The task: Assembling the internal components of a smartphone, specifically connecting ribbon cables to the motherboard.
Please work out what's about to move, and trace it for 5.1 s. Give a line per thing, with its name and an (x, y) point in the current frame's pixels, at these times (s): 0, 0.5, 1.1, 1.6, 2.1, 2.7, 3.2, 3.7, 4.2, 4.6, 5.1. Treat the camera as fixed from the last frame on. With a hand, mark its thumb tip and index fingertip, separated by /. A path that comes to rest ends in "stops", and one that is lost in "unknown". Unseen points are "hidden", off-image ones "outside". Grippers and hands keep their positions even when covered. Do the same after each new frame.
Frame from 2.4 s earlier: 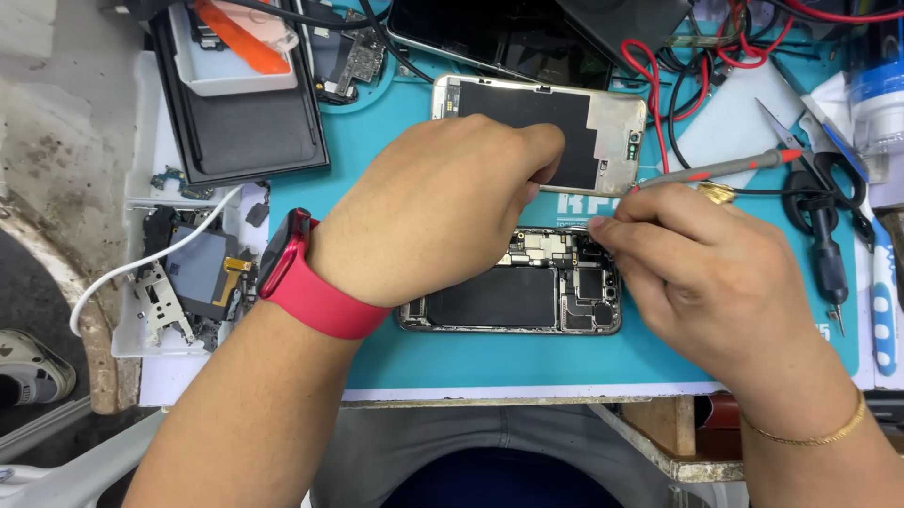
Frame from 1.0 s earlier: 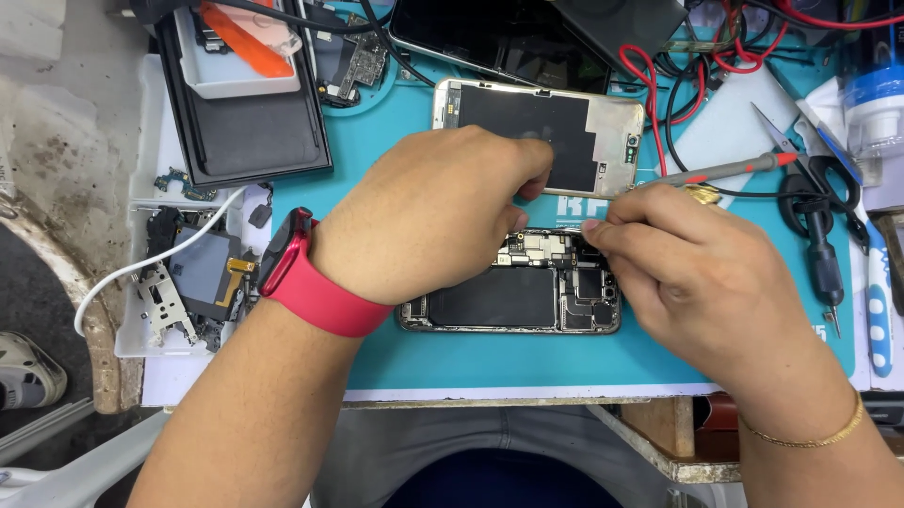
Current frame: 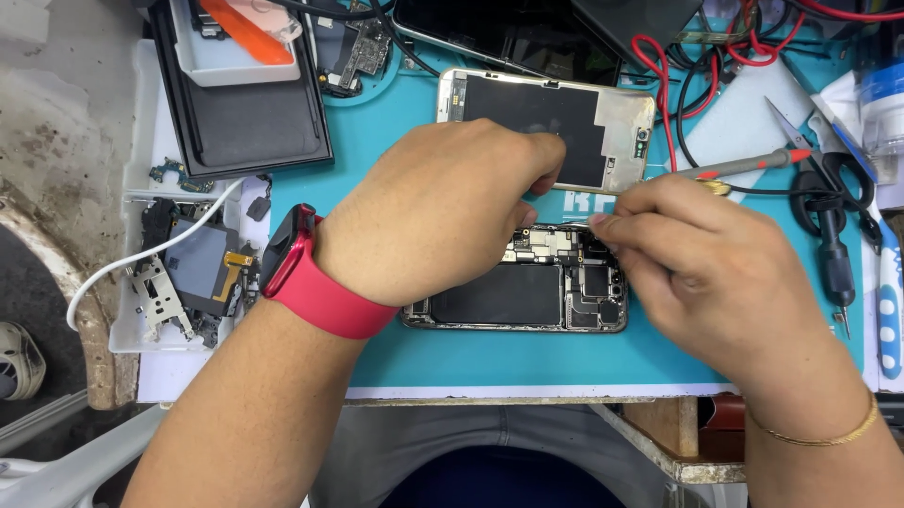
curved metal tweezers: (588, 226) (579, 227) (581, 222) (582, 223) (574, 224) (662, 176) (661, 177) (657, 187) stops
left hand: (512, 207)/(525, 196) (513, 206)/(525, 196) (516, 207)/(526, 191) (516, 207)/(527, 194) (516, 209)/(527, 196) (539, 218)/(556, 204) (537, 198)/(554, 204) (476, 205)/(552, 198) (534, 202)/(558, 206) (492, 212)/(545, 220) (498, 216)/(555, 221)
right hand: (616, 228)/(600, 233) (607, 229)/(589, 230) (617, 228)/(590, 221) (616, 226)/(594, 223) (611, 224)/(587, 223) (661, 176)/(653, 166) (659, 181)/(651, 164) (652, 186)/(644, 176) (645, 190)/(639, 180) stops

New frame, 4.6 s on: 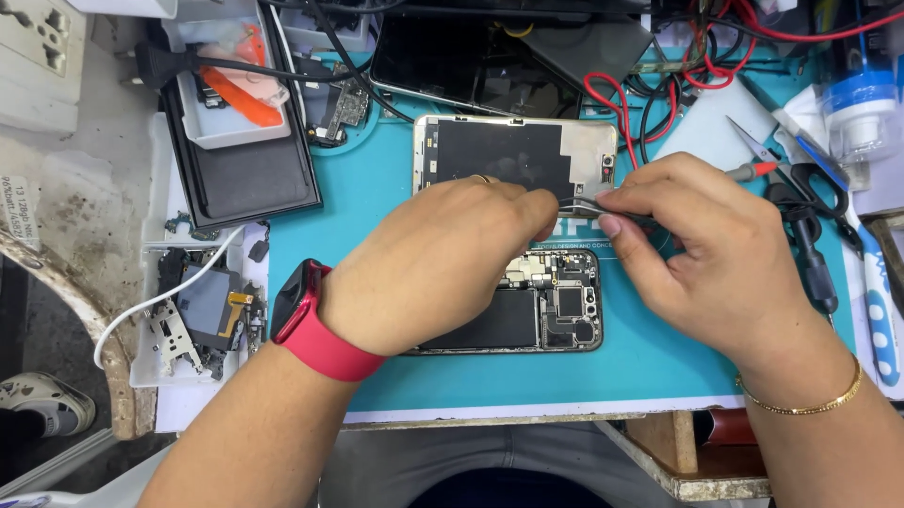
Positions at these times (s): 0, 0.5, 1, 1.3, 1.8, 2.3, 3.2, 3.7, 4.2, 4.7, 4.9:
curved metal tweezers: (613, 212) (617, 212) (620, 208) (659, 229) (594, 308) (606, 248) (595, 257) (580, 255) stops
opened smartphone body with exposed battery and motherboard: (496, 302) (496, 302) (496, 302) (496, 302) (505, 307) (522, 310) stops
left hand: (468, 242)/(517, 247) (476, 245)/(527, 247) (537, 239)/(544, 240) (504, 226)/(532, 219) (460, 177)/(476, 174) (489, 240)/(484, 256) (518, 252)/(497, 242) (502, 247)/(499, 242) (499, 247)/(504, 236) (499, 248)/(505, 238) (507, 249)/(506, 236)
right hand: (610, 214)/(601, 203) (609, 215)/(602, 201) (615, 205)/(609, 201) (610, 252)/(653, 238) (564, 358)/(609, 306) (619, 258)/(584, 234) (609, 262)/(599, 256) (603, 261)/(589, 250) stops

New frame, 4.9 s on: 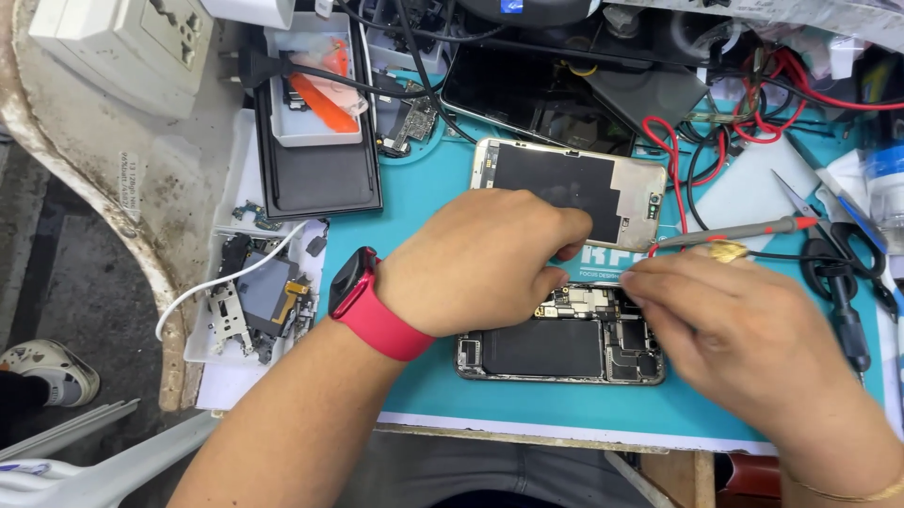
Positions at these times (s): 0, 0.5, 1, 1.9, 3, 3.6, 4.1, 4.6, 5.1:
curved metal tweezers: (617, 285) (611, 285) (617, 283) (625, 284) (659, 275) stops
left hand: (550, 273)/(551, 260) (547, 272)/(551, 260) (549, 272)/(551, 258) (544, 268)/(549, 261) (564, 270)/(565, 282) (553, 268)/(579, 278) (546, 265)/(570, 270) (558, 270)/(559, 281) (577, 274)/(586, 280)

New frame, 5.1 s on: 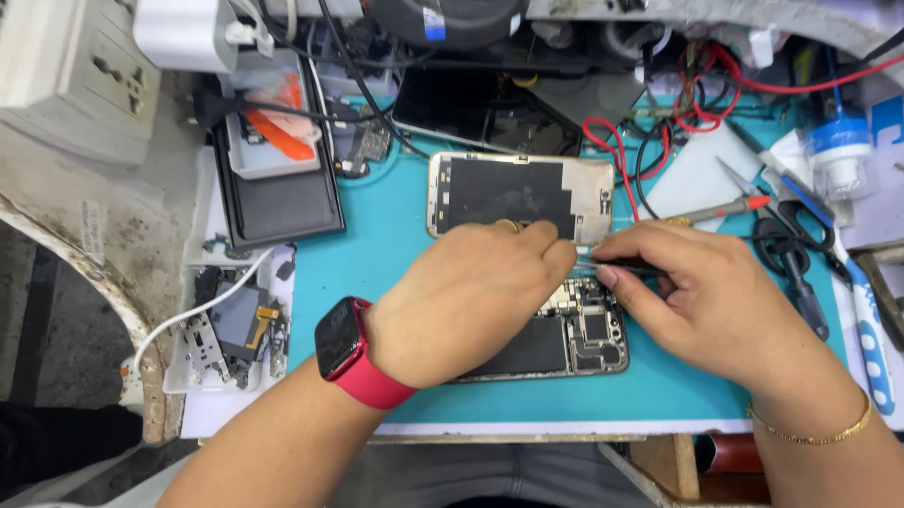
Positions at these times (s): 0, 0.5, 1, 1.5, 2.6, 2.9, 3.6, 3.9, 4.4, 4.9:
curved metal tweezers: (619, 264) (612, 266) (585, 281) (581, 279) (578, 282) (578, 282) (632, 256) (652, 227) (655, 224) (620, 254)
left hand: (537, 273)/(547, 277) (491, 254)/(517, 258) (512, 261)/(501, 278) (512, 259)/(501, 276) (510, 259)/(503, 279) (511, 261)/(504, 278) (537, 239)/(530, 263) (590, 244)/(536, 247) (596, 257)/(568, 264) (521, 303)/(519, 325)
right hand: (606, 273)/(596, 263) (605, 273)/(599, 268) (591, 285)/(587, 281) (594, 283)/(589, 277) (590, 281)/(581, 281) (590, 284)/(584, 287) (626, 257)/(618, 246) (641, 225)/(637, 218) (645, 221)/(638, 216) (616, 259)/(605, 244)

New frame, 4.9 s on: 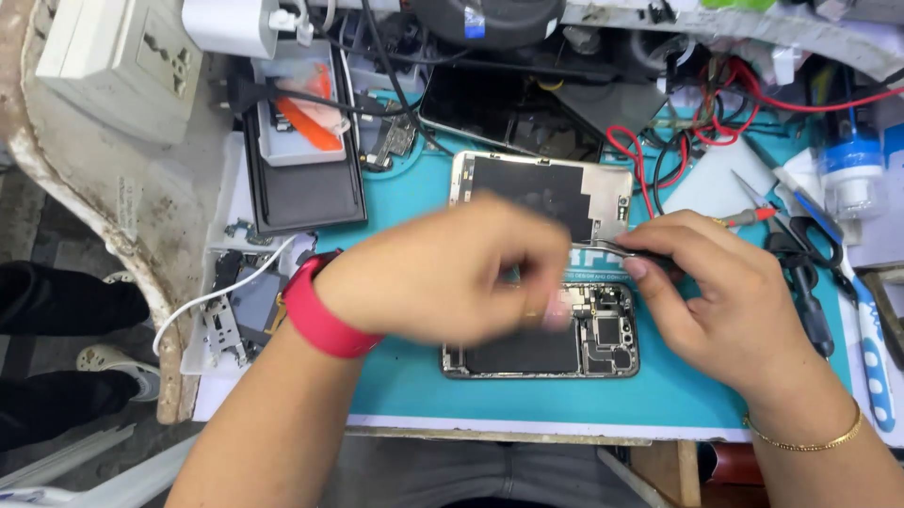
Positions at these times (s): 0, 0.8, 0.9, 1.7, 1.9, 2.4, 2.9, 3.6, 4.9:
curved metal tweezers: (636, 255) (621, 269) (620, 267) (592, 284) (591, 282) (583, 279) (583, 278) (586, 279) (577, 276)
left hand: (542, 296)/(539, 317) (504, 334)/(571, 307) (477, 452)/(614, 388) (502, 257)/(511, 272) (508, 260)/(517, 272) (513, 265)/(522, 268) (514, 265)/(525, 265) (513, 264)/(527, 266) (520, 266)/(526, 264)
right hand: (631, 260)/(621, 246) (613, 274)/(612, 267) (612, 277)/(612, 266) (605, 289)/(598, 283) (604, 289)/(597, 283) (599, 286)/(593, 283) (600, 284)/(594, 282) (608, 281)/(594, 281) (598, 280)/(583, 277)

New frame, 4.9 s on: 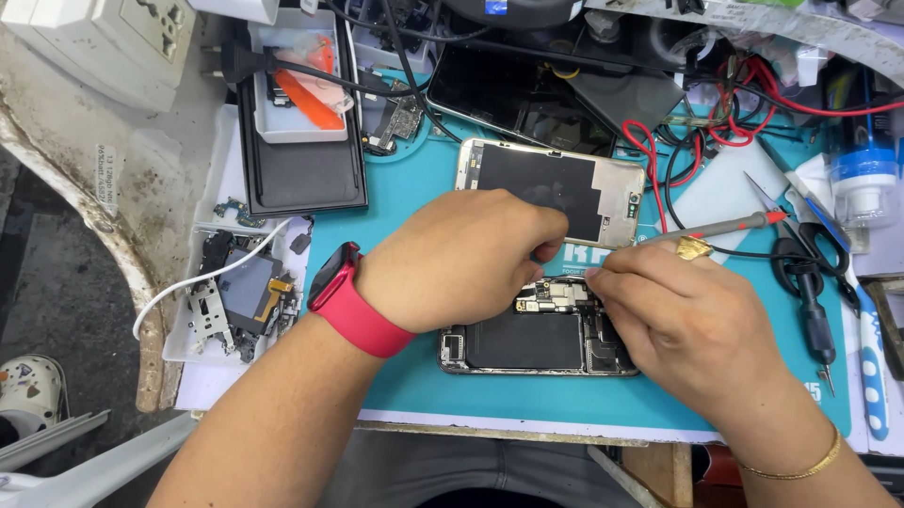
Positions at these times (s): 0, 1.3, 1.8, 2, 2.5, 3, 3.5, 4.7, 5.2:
left hand: (527, 265)/(533, 264) (525, 267)/(531, 266) (526, 268)/(530, 266) (527, 267)/(533, 265) (526, 265)/(531, 265) (529, 265)/(533, 266) (528, 266)/(534, 264) (495, 264)/(508, 277) (489, 265)/(508, 277)

